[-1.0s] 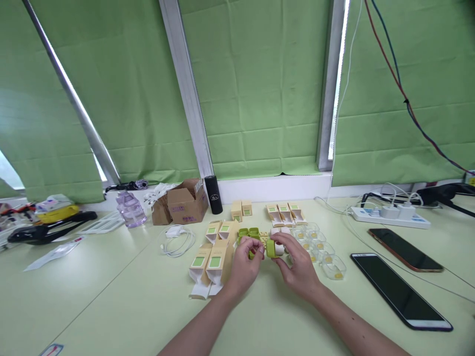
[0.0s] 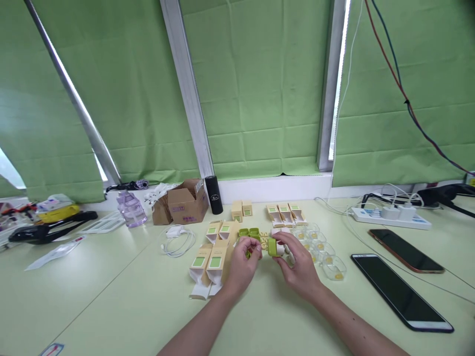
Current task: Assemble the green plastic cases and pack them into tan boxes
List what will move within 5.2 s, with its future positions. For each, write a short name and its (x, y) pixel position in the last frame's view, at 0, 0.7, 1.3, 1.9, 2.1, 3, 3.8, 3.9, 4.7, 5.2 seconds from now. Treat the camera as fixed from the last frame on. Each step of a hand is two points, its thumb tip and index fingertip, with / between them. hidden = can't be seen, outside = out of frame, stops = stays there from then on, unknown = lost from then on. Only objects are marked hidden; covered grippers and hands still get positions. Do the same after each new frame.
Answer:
green plastic lid with gold loop: (272, 247) (273, 244) (271, 246) (270, 246) (270, 246) (271, 246) (273, 241) (273, 243) (260, 239) (255, 237)
left hand: (261, 245)/(260, 252) (267, 255)/(266, 237) (267, 254)/(267, 237) (266, 255)/(267, 238) (265, 254)/(267, 238) (266, 254)/(267, 238) (265, 258)/(266, 235) (265, 256)/(268, 237) (263, 247)/(257, 231) (261, 245)/(252, 229)
right hand: (279, 254)/(272, 238) (279, 252)/(271, 234) (278, 254)/(269, 247) (278, 254)/(266, 246) (278, 254)/(266, 246) (279, 254)/(267, 247) (279, 244)/(278, 249) (279, 244)/(279, 250) (293, 239)/(287, 238) (299, 261)/(290, 249)

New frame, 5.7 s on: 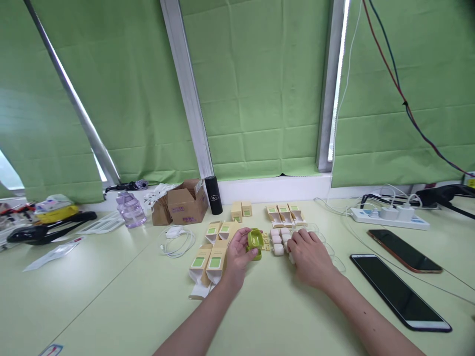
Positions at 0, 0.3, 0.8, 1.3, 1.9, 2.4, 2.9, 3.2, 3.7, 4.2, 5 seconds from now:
green plastic lid with gold loop: (255, 239) (254, 239) (259, 243) (260, 243) (259, 243) (260, 243) (262, 246) (264, 248) (265, 248) stops
small white insert: hidden (280, 255) (275, 243) (277, 244) (278, 246) (276, 242) (273, 245) stops
left hand: (260, 250)/(251, 232) (260, 250)/(251, 232) (262, 255)/(257, 235) (261, 256)/(258, 236) (260, 254)/(257, 235) (260, 254)/(259, 236) (263, 257)/(263, 238) (263, 259)/(265, 240) (265, 260)/(265, 241) (268, 260)/(266, 243) (267, 254)/(269, 237)
right hand: (302, 262)/(293, 254) (285, 259)/(283, 253) (281, 243)/(276, 242) (278, 247)/(277, 238) (271, 250)/(272, 244) (275, 247)/(272, 237) (272, 245)/(270, 245) (272, 246)/(270, 248) (272, 245)/(270, 251) (271, 246)/(270, 256) (273, 244)/(273, 244)

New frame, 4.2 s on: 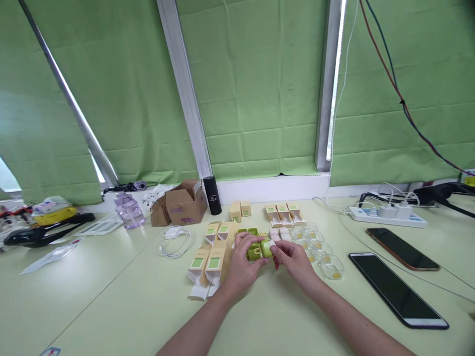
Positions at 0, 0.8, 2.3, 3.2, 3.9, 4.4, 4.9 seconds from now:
right hand: (270, 245)/(269, 255) (272, 244)/(272, 244) (272, 254)/(264, 243) (275, 255)/(264, 240) (275, 255)/(265, 245) (275, 255)/(264, 244) (275, 255)/(268, 237)

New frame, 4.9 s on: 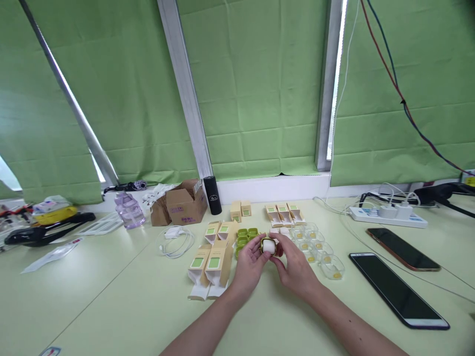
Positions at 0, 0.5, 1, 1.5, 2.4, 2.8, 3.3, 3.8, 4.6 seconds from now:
green plastic lid with gold loop: (267, 243) (267, 244) (268, 242) (269, 246) (264, 242) (261, 240) (258, 236) (258, 235) (249, 231)
small white insert: (269, 247) (271, 241) (273, 236) (272, 238) hidden hidden (264, 241) (263, 240) (254, 235)
clear plastic case with yellow sticker: (332, 267) (332, 267) (332, 267) (332, 267) (332, 267) (332, 267) (333, 266) (315, 268) (273, 248)
left hand: (273, 250)/(266, 235) (262, 243)/(259, 233) (258, 247)/(258, 233) (260, 254)/(269, 240) (265, 247)/(262, 237) (264, 242)/(260, 236) (259, 236)/(259, 239) (259, 236)/(258, 236) (250, 232)/(248, 231)
right hand: (275, 254)/(268, 237) (273, 250)/(273, 233) (275, 243)/(275, 234) (275, 240)/(274, 238) (280, 239)/(274, 250) (278, 239)/(277, 244) (335, 260)/(328, 254) (327, 271)/(319, 276) (273, 258)/(273, 241)

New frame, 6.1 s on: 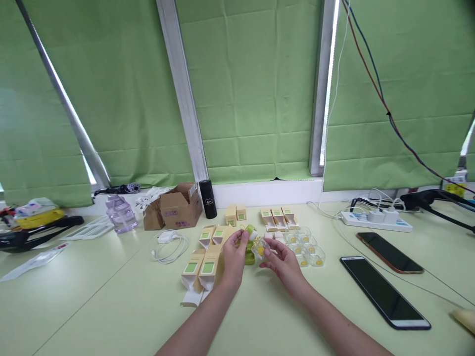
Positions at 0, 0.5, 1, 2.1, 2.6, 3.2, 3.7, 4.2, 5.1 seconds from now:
green plastic lid with gold loop: (249, 230) (254, 238) (257, 243) (259, 246) (261, 245) (265, 243) (267, 241) (269, 242) (264, 247)
clear plastic case with yellow sticker: (260, 248) (261, 250) (262, 253) (262, 256) (263, 255) (266, 251) (267, 249) (270, 249) (267, 252)
left hand: (250, 230)/(250, 233) (256, 240)/(254, 240) (259, 243)/(255, 238) (261, 247)/(257, 239) (260, 246)/(257, 238) (264, 256)/(260, 239) (264, 254)/(257, 235) (262, 253)/(259, 240) (270, 258)/(260, 237)
right hand: (264, 249)/(263, 241) (264, 250)/(264, 242) (263, 256)/(264, 240) (262, 257)/(264, 240) (264, 254)/(267, 238) (269, 249)/(268, 239) (275, 243)/(270, 236) (277, 242)/(270, 235) (267, 256)/(274, 231)

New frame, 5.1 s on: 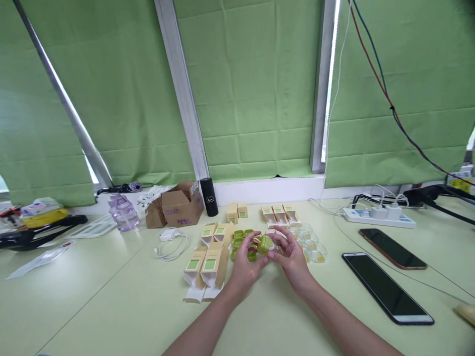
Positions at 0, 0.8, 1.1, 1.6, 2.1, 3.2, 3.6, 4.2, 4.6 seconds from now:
green plastic lid with gold loop: (265, 243) (267, 259) (268, 263) stops
clear plastic case with yellow sticker: (268, 248) (269, 268) (269, 272) stops
tan box with green label: (268, 216) (268, 216) (268, 216) (268, 216) (264, 213) (240, 224) (259, 242) (264, 247) (267, 247)
left hand: (271, 255)/(261, 234) (270, 275)/(272, 255) (272, 280)/(273, 261) (278, 278)/(274, 256) (260, 245)/(261, 240) (245, 229)/(244, 230) (261, 247)/(253, 232) (247, 252)/(260, 250) (261, 253)/(258, 238)
right hand: (268, 252)/(275, 228) (289, 235)/(287, 228) (282, 236)/(274, 234) (263, 224)/(270, 232) (267, 220)/(267, 223) (276, 261)/(265, 258) (286, 247)/(277, 236) stops

